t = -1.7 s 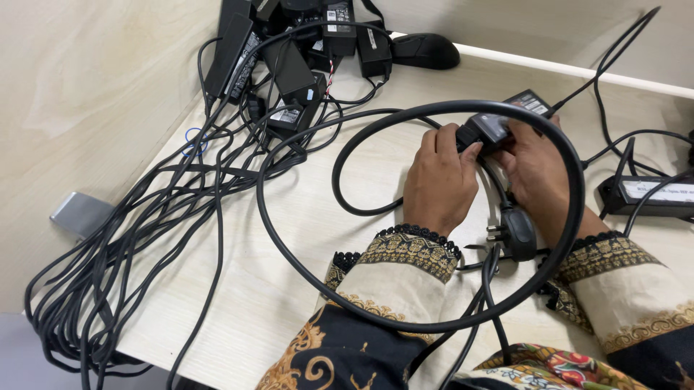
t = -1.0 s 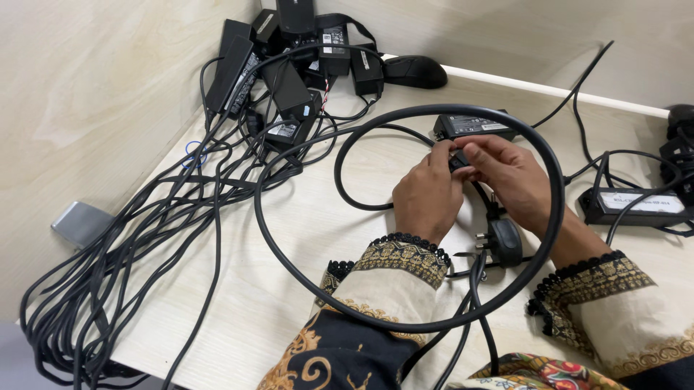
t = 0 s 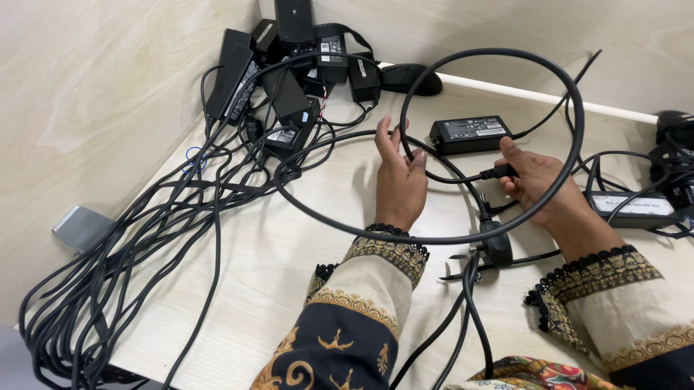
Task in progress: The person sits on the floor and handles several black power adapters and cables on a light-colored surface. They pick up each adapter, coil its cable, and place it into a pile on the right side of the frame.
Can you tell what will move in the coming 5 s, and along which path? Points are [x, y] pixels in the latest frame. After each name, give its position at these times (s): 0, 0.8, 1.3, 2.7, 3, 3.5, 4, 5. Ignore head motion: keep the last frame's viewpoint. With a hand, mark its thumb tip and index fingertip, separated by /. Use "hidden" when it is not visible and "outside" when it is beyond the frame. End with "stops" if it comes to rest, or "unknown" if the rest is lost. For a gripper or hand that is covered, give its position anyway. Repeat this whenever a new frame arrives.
thick black power cord with three-pin plug: [445, 173] [428, 176] [424, 182] [442, 213] [442, 208] [447, 200] [444, 192] [435, 132]
left hand: [416, 153]/[391, 124] [429, 152]/[415, 128] [427, 142]/[429, 107] [457, 129]/[473, 163] [477, 144]/[465, 172] [448, 134]/[463, 151] [426, 107]/[440, 125] [415, 112]/[428, 130]
right hand: [507, 142]/[500, 165] [507, 141]/[510, 127] [468, 192]/[454, 174] [503, 129]/[486, 144] [512, 126]/[499, 143] [521, 126]/[501, 128] [484, 143]/[477, 129] [469, 136]/[461, 135]

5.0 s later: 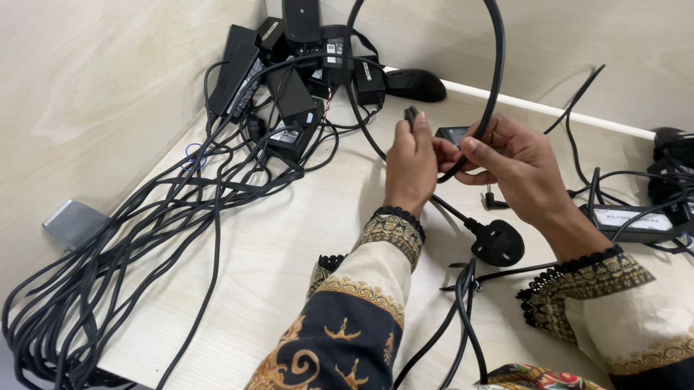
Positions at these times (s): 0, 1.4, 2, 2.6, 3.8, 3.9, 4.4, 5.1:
thick black power cord with three-pin plug: [439, 135] [439, 153] [393, 118] [407, 112] [450, 134] [476, 146] [505, 152] [474, 105]
left hand: [420, 116]/[431, 134] [395, 121]/[404, 143] [334, 100]/[347, 120] [378, 97]/[400, 111] [476, 125]/[442, 134] [511, 131]/[473, 146] [517, 92]/[531, 129] [423, 64]/[437, 94]
right hand: [473, 141]/[464, 140] [509, 138]/[505, 137] [487, 144]/[480, 148] [445, 149]/[451, 144] [483, 142]/[482, 118] [491, 133]/[482, 107] [541, 99]/[512, 107] [494, 125]/[487, 137]

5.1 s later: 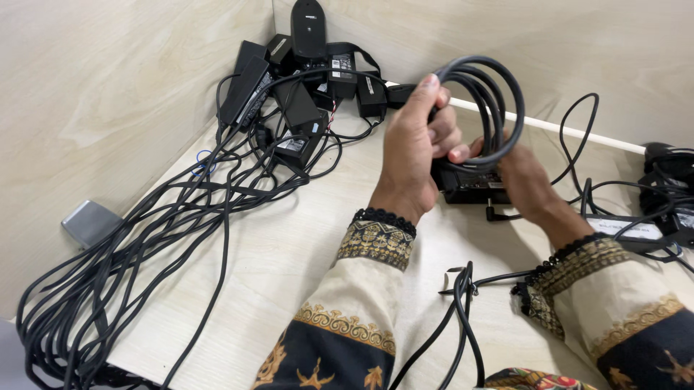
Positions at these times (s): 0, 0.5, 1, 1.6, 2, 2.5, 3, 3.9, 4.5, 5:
thick black power cord with three-pin plug: [475, 117] [419, 88] [413, 91] [470, 122] [454, 129] [462, 120] [372, 102] [465, 93] [484, 125] [488, 122]
left hand: [429, 79]/[441, 105] [368, 72]/[386, 95] [360, 62]/[382, 84] [419, 103]/[437, 122] [410, 117]/[427, 135] [452, 110]/[455, 122] [331, 86]/[356, 98] [388, 81]/[412, 94] [421, 122]/[443, 144] [430, 113]/[453, 121]
right hand: [494, 137]/[488, 149] [556, 55]/[557, 53] [441, 179]/[447, 197] [501, 149]/[479, 152] [525, 128]/[469, 141] [530, 115]/[469, 141] [525, 139]/[494, 142] [456, 178]/[441, 172] [559, 115]/[500, 116] [543, 118]/[471, 114]

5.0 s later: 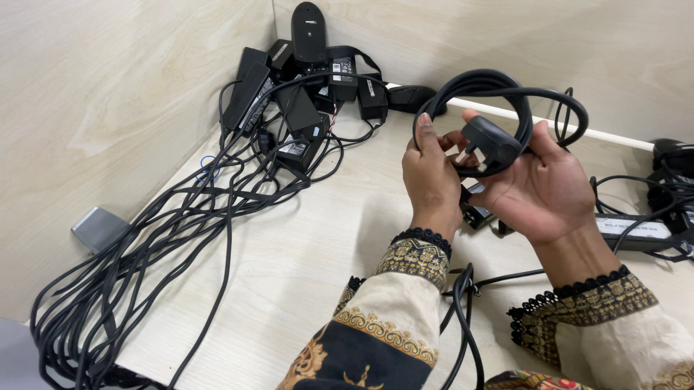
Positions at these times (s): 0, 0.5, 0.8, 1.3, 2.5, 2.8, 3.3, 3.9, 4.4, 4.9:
thick black power cord with three-pin plug: [483, 121] [434, 120] [422, 133] [419, 153] [573, 139] [585, 131] [615, 139] [601, 135] [632, 140] [598, 144]
left hand: [423, 114]/[448, 121] [378, 127]/[407, 136] [387, 130]/[393, 140] [375, 144]/[397, 163] [529, 110]/[538, 146] [563, 98]/[553, 144] [608, 116]/[598, 147] [566, 116]/[541, 115] [585, 140]/[564, 128] [555, 129]/[537, 143]
right hand: [539, 115]/[465, 114] [508, 113]/[516, 115] [444, 155]/[438, 150] [437, 195]/[430, 173] [619, 164]/[574, 176] [589, 174]/[560, 178] [609, 167]/[580, 161] [626, 146]/[570, 154] [663, 135]/[613, 138] [624, 155]/[587, 146]

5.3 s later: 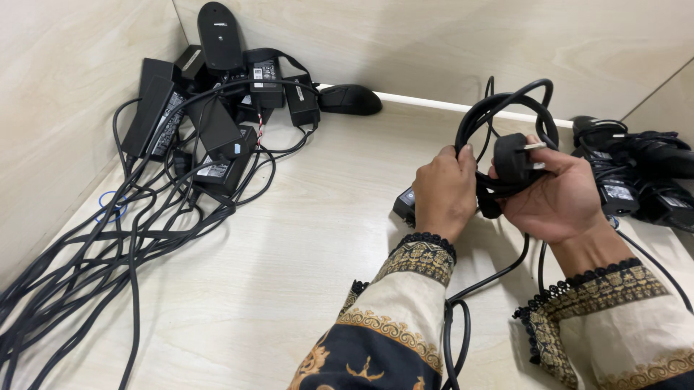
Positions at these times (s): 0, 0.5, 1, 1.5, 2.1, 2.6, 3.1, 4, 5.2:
thick black power cord with three-pin plug: [507, 146] [526, 131] [617, 100] outside [693, 92] [683, 87] [667, 94] [633, 103] [645, 96]
left hand: [467, 141]/[465, 164] [495, 123]/[488, 141] [578, 111]/[584, 125] [687, 90]/[666, 114] [673, 81]/[625, 88] [668, 96]/[633, 67] [632, 116]/[612, 79] [603, 110]/[590, 101] [605, 127]/[621, 106]
right hand: [532, 135]/[511, 136] [544, 141]/[530, 141] [673, 113]/[638, 124] outside outside outside [691, 102]/outside [663, 118]/[693, 83] [612, 146]/[631, 137]

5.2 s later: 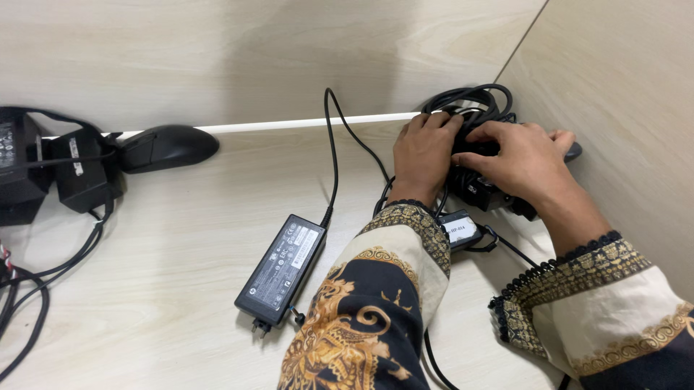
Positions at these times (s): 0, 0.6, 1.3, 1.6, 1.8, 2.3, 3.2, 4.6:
thick black power cord with three-pin plug: [472, 110] [462, 117] [448, 146] stops
black HP power adapter with thin cable: [281, 269] [281, 269] [281, 269] [281, 269] [266, 267] [305, 244] [222, 187] [293, 243]
left hand: [449, 139]/[457, 115] [431, 152]/[437, 134] [352, 236]/[350, 223] [335, 248]/[333, 223] [326, 259]/[290, 207] [290, 255]/[302, 265] [231, 229]/[173, 178] [308, 264]/[295, 228]
right hand: [459, 161]/[473, 146] [446, 148]/[452, 131] [358, 241]/[358, 213] [364, 238]/[357, 214] [366, 243]/[354, 225] [329, 228]/[299, 172] [272, 213]/[271, 238] [323, 227]/[302, 246]

